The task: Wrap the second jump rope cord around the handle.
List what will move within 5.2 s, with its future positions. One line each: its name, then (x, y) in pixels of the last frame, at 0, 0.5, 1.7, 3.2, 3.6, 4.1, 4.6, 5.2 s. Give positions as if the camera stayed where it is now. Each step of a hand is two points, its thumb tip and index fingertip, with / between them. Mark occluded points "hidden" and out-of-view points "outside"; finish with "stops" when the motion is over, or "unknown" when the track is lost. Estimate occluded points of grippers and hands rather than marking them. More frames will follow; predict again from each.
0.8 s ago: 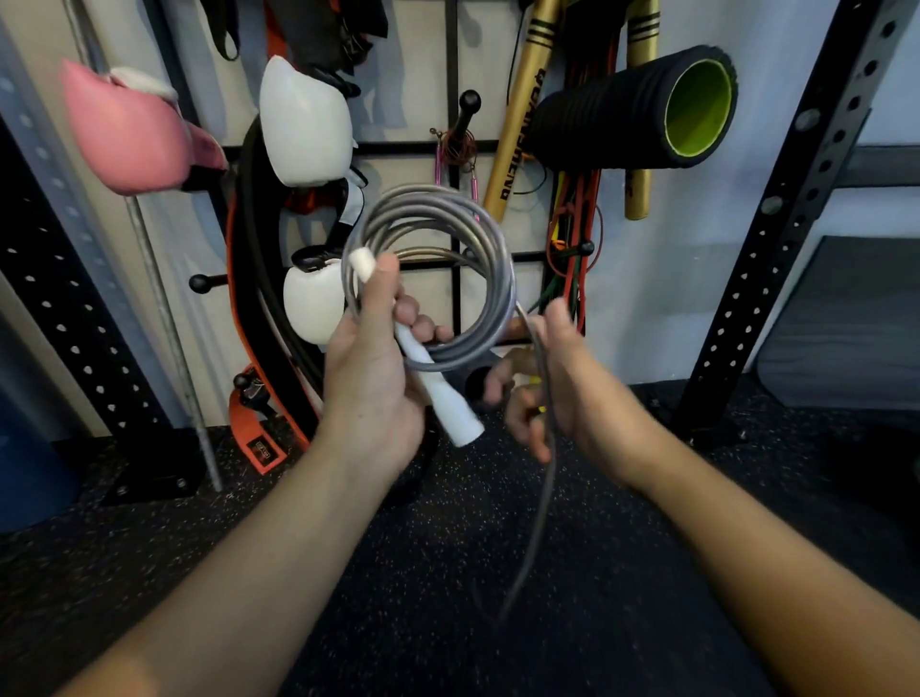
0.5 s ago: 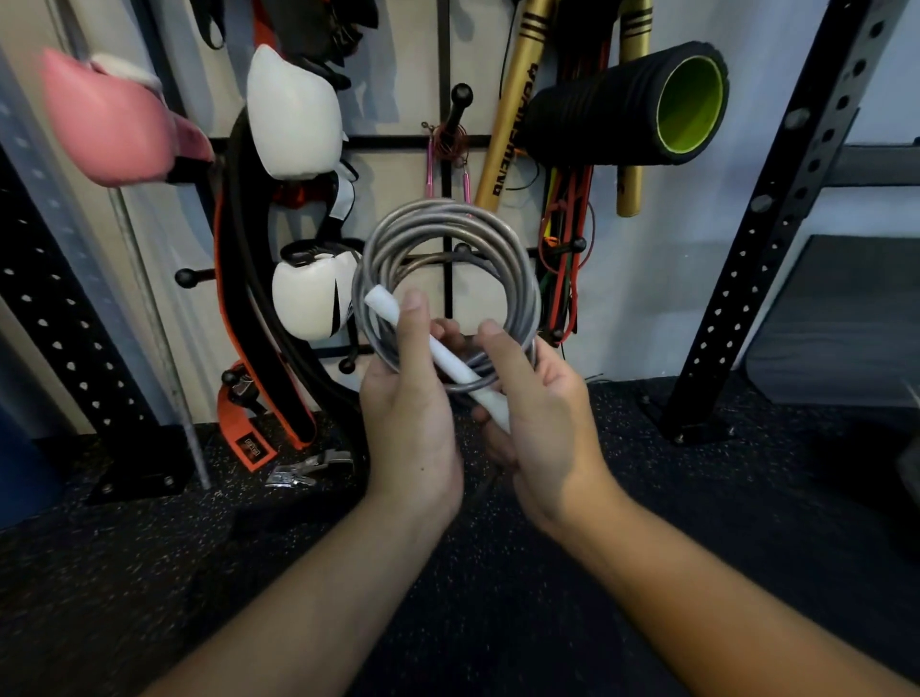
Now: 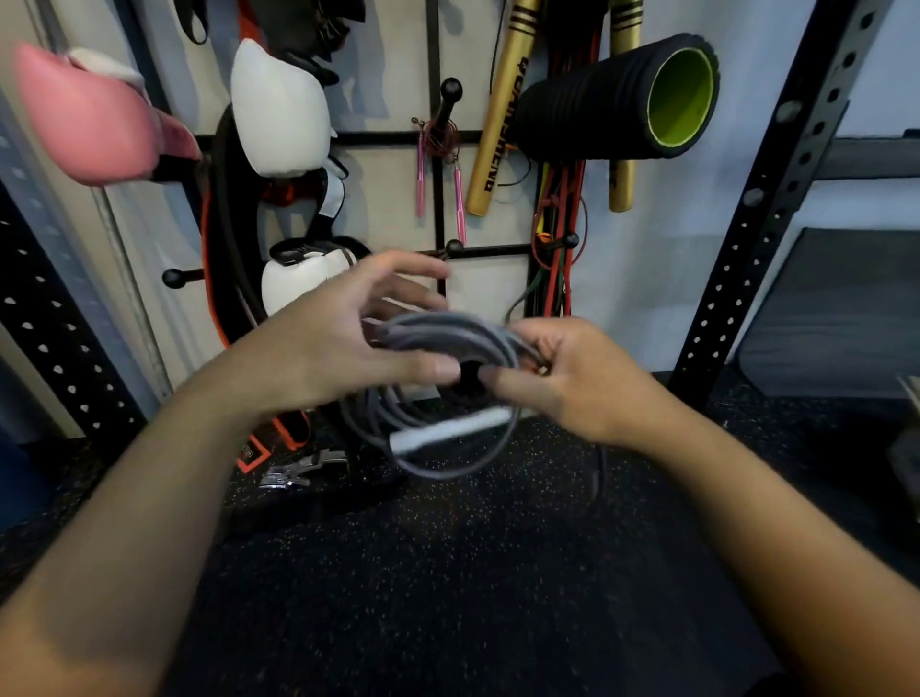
gray jump rope with white handle: (438, 395) (441, 449) (461, 446) (425, 328) (439, 419) (444, 465) (479, 389) (455, 421)
left hand: (470, 390)/(466, 277) (502, 452)/(506, 377) (485, 467)/(485, 316) (407, 300)/(433, 341) (473, 428)/(473, 322) (494, 462)/(498, 400) (490, 339)/(480, 335) (496, 377)/(482, 323)
right hand: (479, 388)/(493, 394) (452, 402)/(480, 355) (445, 412)/(449, 376) (462, 355)/(456, 378) (477, 407)/(481, 404) (462, 383)/(502, 361) (508, 321)/(501, 353) (483, 335)/(457, 356)

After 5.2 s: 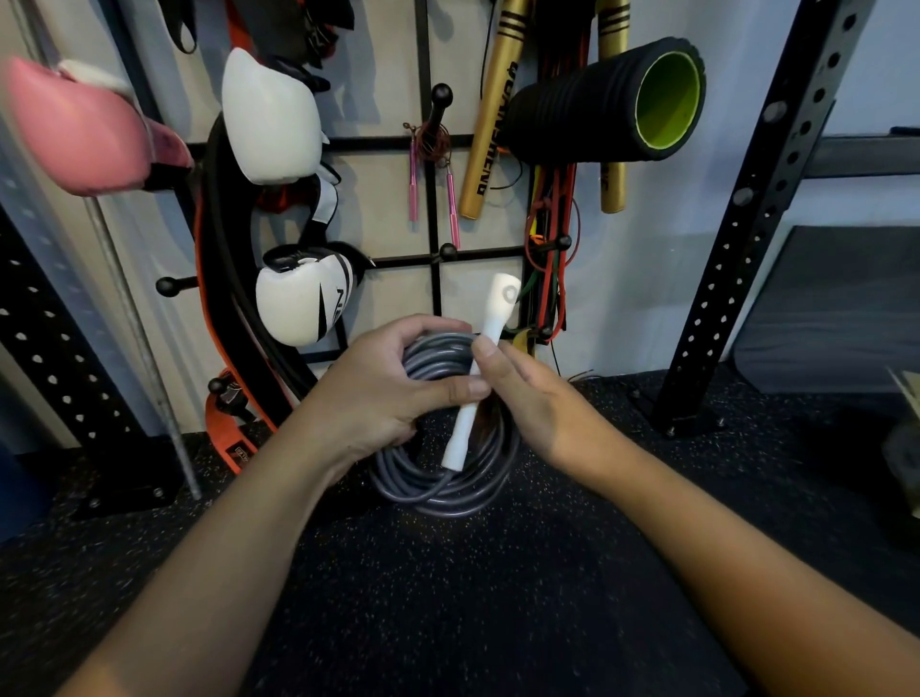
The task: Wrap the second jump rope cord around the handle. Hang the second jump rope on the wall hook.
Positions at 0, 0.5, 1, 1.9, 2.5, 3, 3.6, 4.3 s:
gray jump rope with white handle: (448, 425) (476, 357) (464, 336) (443, 303) (450, 332) (451, 345) (457, 373) (467, 280)
left hand: (488, 381)/(473, 328) (461, 337)/(439, 317) (473, 351)/(464, 344) (431, 318)/(421, 322) (421, 339)/(421, 333) (420, 344)/(428, 336) (447, 334)/(442, 303) (430, 222)/(436, 193)
right hand: (474, 340)/(450, 361) (528, 306)/(496, 322) (523, 311)/(491, 321) (496, 323)/(492, 307) (465, 376)/(466, 367) (473, 346)/(518, 255) (483, 324)/(479, 328) (505, 240)/(491, 264)

